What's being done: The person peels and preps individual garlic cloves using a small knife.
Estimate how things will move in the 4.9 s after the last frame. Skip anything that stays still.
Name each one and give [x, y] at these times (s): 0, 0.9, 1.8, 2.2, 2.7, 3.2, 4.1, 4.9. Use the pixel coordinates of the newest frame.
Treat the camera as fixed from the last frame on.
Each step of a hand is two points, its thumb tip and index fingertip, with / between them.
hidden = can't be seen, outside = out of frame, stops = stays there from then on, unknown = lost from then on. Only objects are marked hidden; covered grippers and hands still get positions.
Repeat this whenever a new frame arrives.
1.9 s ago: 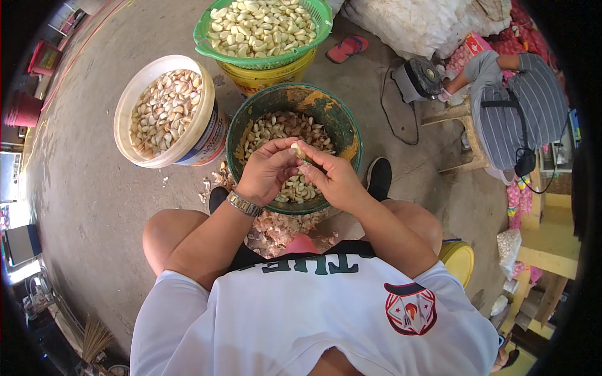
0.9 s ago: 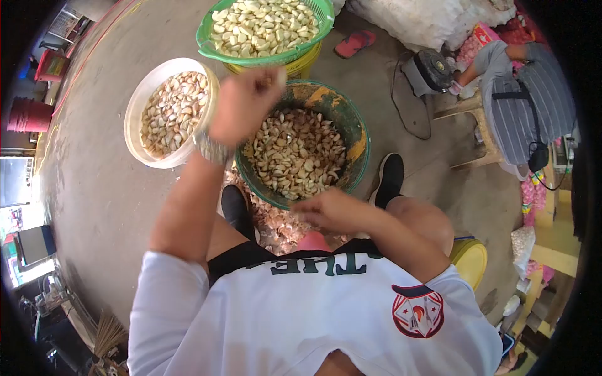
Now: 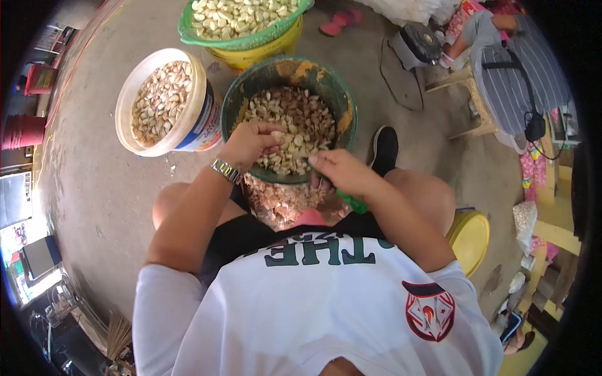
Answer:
green utility knife: [346, 196] [326, 161] [328, 156] [329, 154] [320, 154] [319, 154] [327, 146] [293, 186]
garlic clove: [277, 137] [300, 120] [296, 119] [294, 117] [292, 114] [293, 116] [296, 117] [283, 109]
left hand: [281, 137]/[283, 133] [299, 125]/[300, 115] [297, 124]/[291, 115] [291, 117]/[294, 110] [290, 114]/[287, 112] [291, 117]/[288, 113] [290, 118]/[295, 108] [279, 108]/[282, 101]
right hand: [310, 159]/[311, 176] [311, 124]/[304, 138] [304, 125]/[299, 125] [318, 113]/[310, 121] [309, 118]/[301, 128] [310, 115]/[301, 128] [323, 105]/[313, 112] [292, 193]/[301, 194]

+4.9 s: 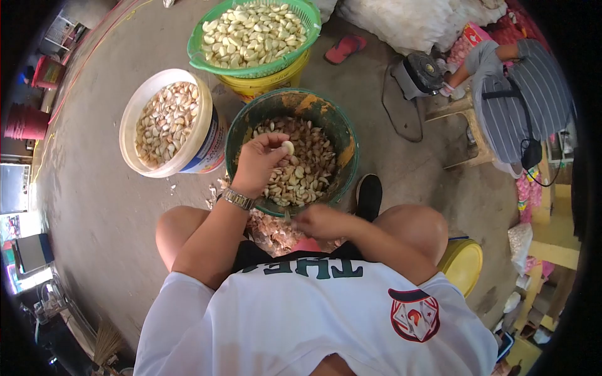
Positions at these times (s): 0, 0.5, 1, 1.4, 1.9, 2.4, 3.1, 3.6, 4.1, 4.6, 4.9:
green utility knife: [293, 221] [331, 231] [340, 225] [335, 223] [328, 220] [328, 210] [328, 204] [329, 201] [327, 202] [332, 197] [323, 201]
garlic clove: hidden hidden hidden [293, 147] [287, 170] [296, 166] [295, 159] [296, 157] [298, 160] [298, 159] [295, 155]
left hand: [285, 146]/[287, 139] [298, 124]/[295, 113] [302, 143]/[299, 139] [293, 149]/[290, 146] [282, 170]/[284, 161] [298, 172]/[292, 161] [296, 165]/[290, 153] [298, 165]/[292, 153] [301, 166]/[294, 154] [297, 161]/[297, 149] [292, 158]/[291, 150]
right hand: [293, 228]/[301, 228] [303, 245]/[307, 237] [310, 241]/[315, 234] [308, 225]/[303, 220] [306, 187]/[302, 198] [307, 172]/[301, 177] [308, 166]/[301, 171] [310, 165]/[302, 165] [312, 165]/[304, 165] [321, 158]/[315, 154] [310, 165]/[304, 160]

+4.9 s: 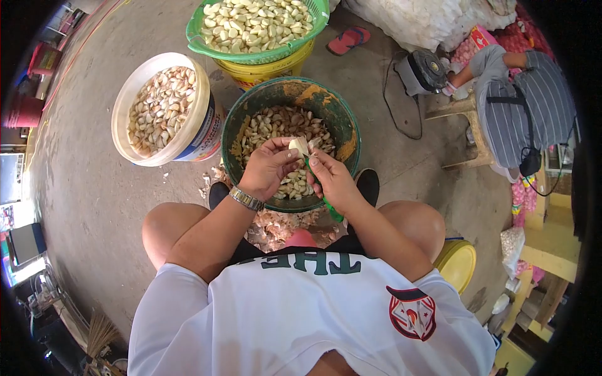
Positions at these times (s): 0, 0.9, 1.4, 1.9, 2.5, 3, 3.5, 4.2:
green utility knife: [325, 197] [336, 187] [336, 188] hidden hidden hidden [317, 212] [337, 223]
garlic clove: [296, 148] [298, 155] [277, 138] hidden hidden hidden hidden hidden
garlic clove: hidden hidden hidden hidden hidden [292, 163] [291, 204] [292, 171]
left hand: [294, 151]/[293, 142] [297, 151]/[304, 146] [271, 136]/[274, 133] [284, 19]/[273, 6] [290, 135]/[286, 133] [285, 158]/[287, 151] [292, 212]/[293, 203] [295, 174]/[288, 169]
right hand: [312, 159]/[306, 153] [334, 145]/[323, 149] [339, 149]/[328, 160] [297, 224]/[294, 219] [313, 228]/[314, 227] [307, 203]/[311, 206] [303, 218]/[309, 202] [307, 184]/[299, 173]

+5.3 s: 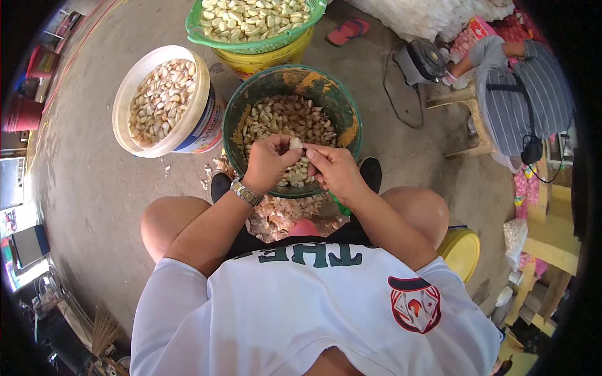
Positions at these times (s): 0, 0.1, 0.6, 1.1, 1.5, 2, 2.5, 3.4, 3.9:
green utility knife: [334, 197] [333, 195] [333, 190] [337, 193] [335, 192] [336, 191] [336, 189] [337, 171] hidden
garlic clove: [295, 145] [295, 144] [300, 145] [300, 140] [301, 143] [302, 144] [303, 141] [299, 133] [265, 81]
left hand: [300, 152]/[298, 148] [299, 150]/[301, 145] [297, 145]/[300, 137] [297, 141]/[297, 138] [298, 144]/[296, 142] [302, 147]/[298, 144] [303, 144]/[302, 140] [291, 132]/[302, 129] [268, 85]/[264, 72]
right hand: [310, 153]/[302, 150] [310, 151]/[302, 148] [316, 147]/[307, 142] [314, 142]/[309, 134] [314, 141]/[304, 139] [312, 144]/[306, 138] [317, 139]/[306, 145] [337, 127]/[324, 136] [292, 209]/[288, 202]

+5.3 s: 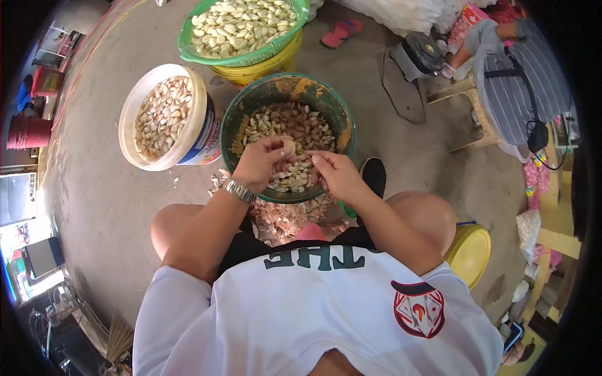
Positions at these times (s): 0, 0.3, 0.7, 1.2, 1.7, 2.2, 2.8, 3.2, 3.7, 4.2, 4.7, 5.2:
green utility knife: [340, 202] [335, 202] [324, 184] [320, 179] hidden hidden hidden [327, 193] [325, 179] [329, 192] [326, 177] [327, 179]
right hand: [313, 157]/[305, 156] [307, 157]/[299, 150] [312, 144]/[301, 145] [305, 148]/[297, 144] [303, 151]/[302, 140] [306, 150]/[301, 143] [302, 150]/[300, 137] [309, 144]/[300, 144] [312, 140]/[303, 139] [305, 149]/[302, 132] [314, 138]/[306, 131] [306, 149]/[305, 130]

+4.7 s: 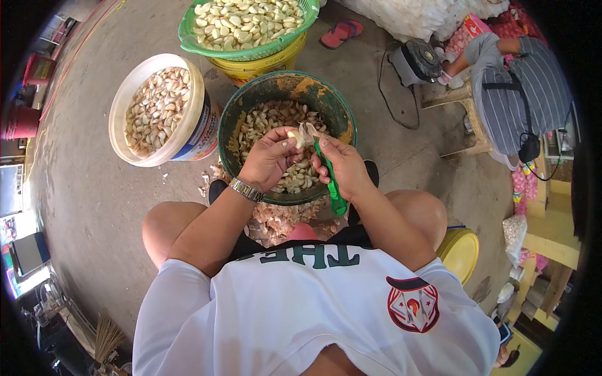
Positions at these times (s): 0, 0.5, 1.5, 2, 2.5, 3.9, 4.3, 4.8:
green utility knife: [330, 180] [331, 183] [334, 189] [334, 190] [333, 190] hidden [336, 196] [334, 191]
left hand: [292, 139]/[294, 133] [298, 143]/[295, 137] [300, 147]/[302, 142] [292, 144]/[293, 140] [301, 150]/[300, 142] [296, 145]/[300, 135] [296, 145]/[304, 134] [278, 134]/[286, 127]
right hand: [321, 141]/[311, 133] [313, 152]/[311, 132] [320, 146]/[311, 139] [308, 158]/[303, 136] [315, 148]/[307, 143] [311, 148]/[304, 140] [314, 145]/[306, 153] [319, 158]/[307, 166]

